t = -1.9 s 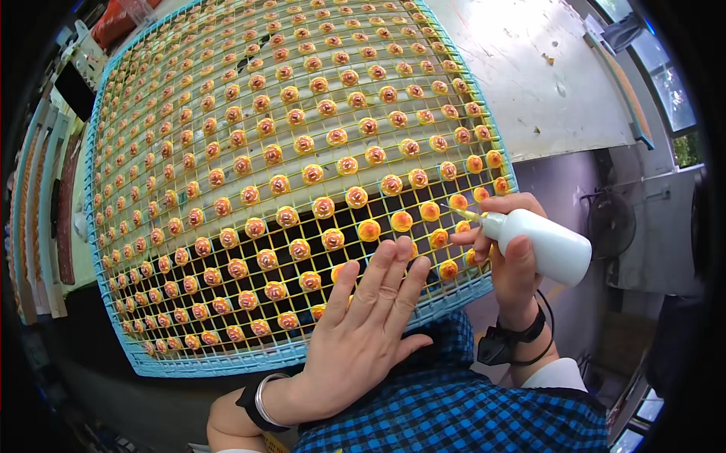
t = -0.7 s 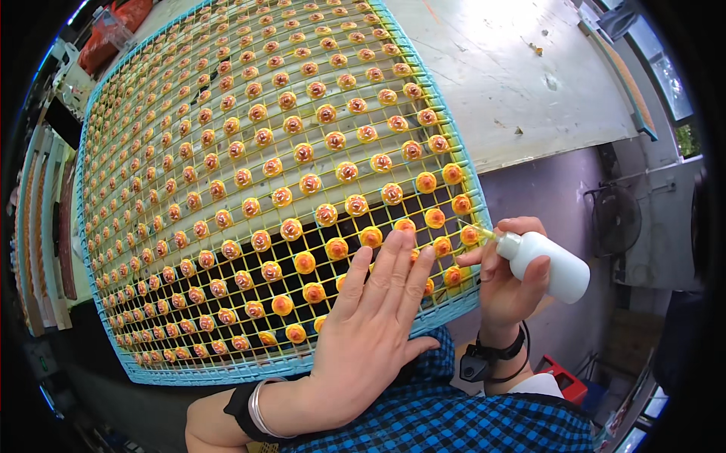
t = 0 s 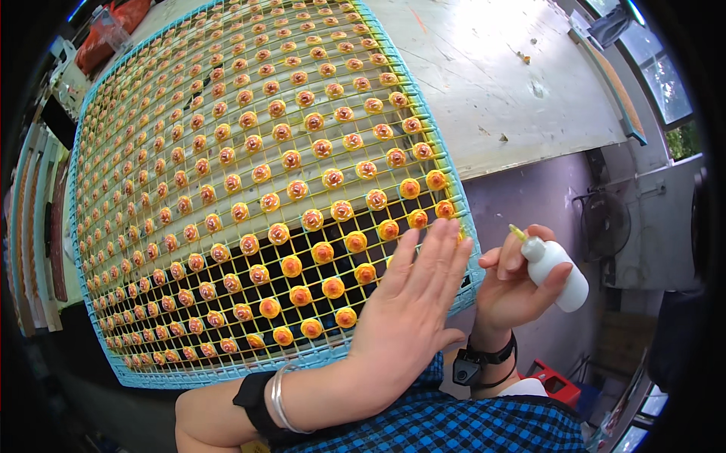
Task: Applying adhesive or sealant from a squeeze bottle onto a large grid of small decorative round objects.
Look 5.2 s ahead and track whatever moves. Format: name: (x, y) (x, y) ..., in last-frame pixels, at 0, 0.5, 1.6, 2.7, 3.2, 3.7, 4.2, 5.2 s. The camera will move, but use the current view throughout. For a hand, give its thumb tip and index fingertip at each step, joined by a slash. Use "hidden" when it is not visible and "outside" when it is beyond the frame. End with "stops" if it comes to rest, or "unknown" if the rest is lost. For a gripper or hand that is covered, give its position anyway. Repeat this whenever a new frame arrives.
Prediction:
white squeeze bottle with yellow nozzle: (555, 273) (544, 288) (478, 339) (351, 341) (346, 341) (348, 346) (345, 347) (352, 347)
right hand: (580, 265)/(533, 216) (569, 285)/(518, 236) (468, 366)/(434, 280) (296, 348)/(306, 306) (293, 346)/(303, 305) (294, 352)/(305, 314) (293, 353)/(303, 316) (301, 352)/(310, 323)

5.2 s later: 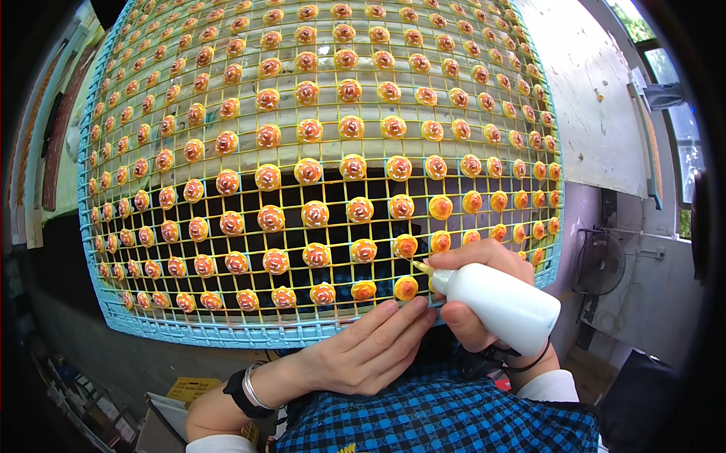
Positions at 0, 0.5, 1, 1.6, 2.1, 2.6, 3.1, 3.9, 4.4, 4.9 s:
white squeeze bottle with yellow nozzle: (501, 305) (506, 304) (511, 298) (519, 294) (517, 292) (507, 288) (510, 286) (507, 290) (513, 290) (517, 289)
right hand: (432, 309)/(443, 275) (438, 305)/(448, 274) (445, 302)/(453, 267) (456, 298)/(456, 263) (455, 292)/(455, 258) (441, 293)/(443, 254) (446, 288)/(446, 253) (453, 309)/(448, 244) (451, 295)/(448, 260) (453, 294)/(451, 266)

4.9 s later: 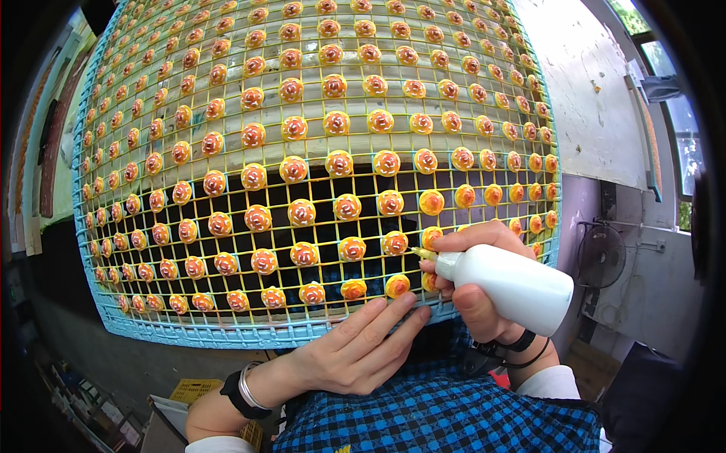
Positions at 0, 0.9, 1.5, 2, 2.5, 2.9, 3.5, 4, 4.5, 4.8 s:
white squeeze bottle with yellow nozzle: (512, 287) (504, 292) (514, 288) (516, 328) (496, 325) (494, 327) (461, 341) (462, 337) (469, 334) (473, 334)
right hand: (444, 292)/(443, 263) (435, 301)/(440, 259) (443, 293)/(446, 260) (463, 345)/(457, 288) (429, 337)/(438, 293) (426, 342)/(436, 294) (383, 352)/(398, 297) (387, 346)/(401, 292) (397, 340)/(406, 295) (400, 338)/(410, 303)

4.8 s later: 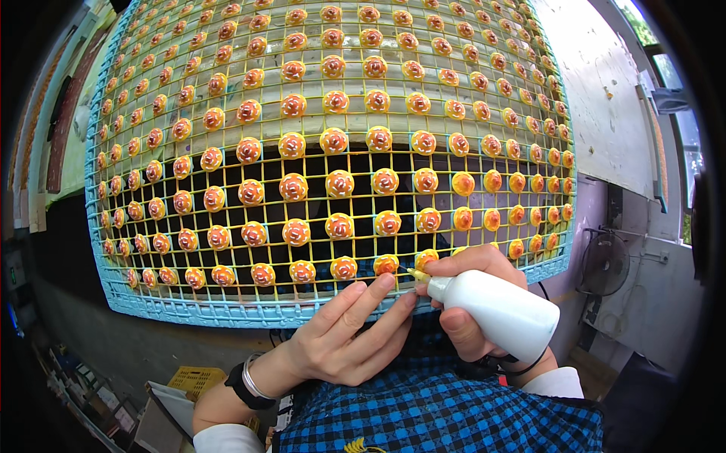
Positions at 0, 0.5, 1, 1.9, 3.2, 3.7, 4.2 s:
white squeeze bottle with yellow nozzle: (499, 314) (498, 316) (492, 319) (487, 329) (481, 322) (490, 320) (495, 316)
right hand: (430, 316)/(437, 282) (428, 319)/(437, 282) (421, 324)/(433, 283) (411, 336)/(426, 286) (402, 331)/(423, 279) (415, 330)/(428, 275) (423, 323)/(432, 275)

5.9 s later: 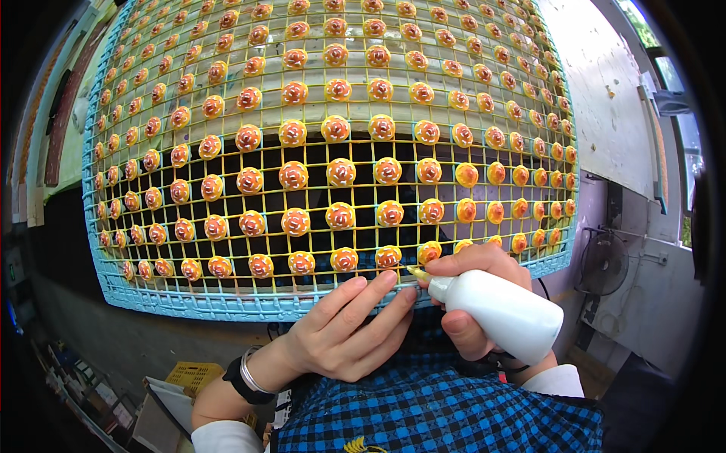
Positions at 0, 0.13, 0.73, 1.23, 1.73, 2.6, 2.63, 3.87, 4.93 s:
white squeeze bottle with yellow nozzle: (503, 314) (503, 315) (497, 316) (537, 308) (525, 309) (534, 316) (534, 317) (539, 308) (532, 301)
left hand: (400, 325)/(403, 315) (400, 325)/(403, 315) (399, 326)/(403, 315) (417, 326)/(424, 308) (426, 319)/(439, 295) (422, 313)/(437, 294) stops
right hand: (431, 320)/(440, 277) (432, 323)/(439, 279) (424, 323)/(436, 276) (487, 319)/(482, 266) (463, 318)/(470, 272) (472, 324)/(477, 275) (473, 325)/(478, 277) (483, 316)/(484, 279) (473, 306)/(479, 269)

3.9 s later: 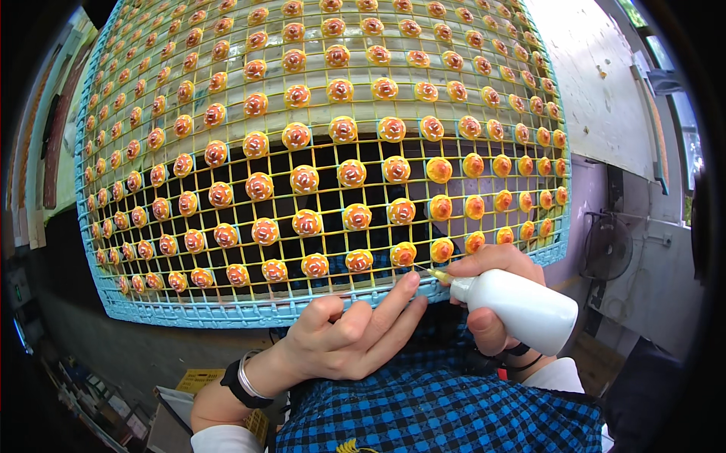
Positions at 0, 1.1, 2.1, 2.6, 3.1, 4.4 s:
right hand: (456, 319)/(461, 279) (445, 309)/(455, 269) (439, 310)/(449, 272) (444, 308)/(449, 268) (442, 313)/(449, 263) (441, 323)/(447, 270)

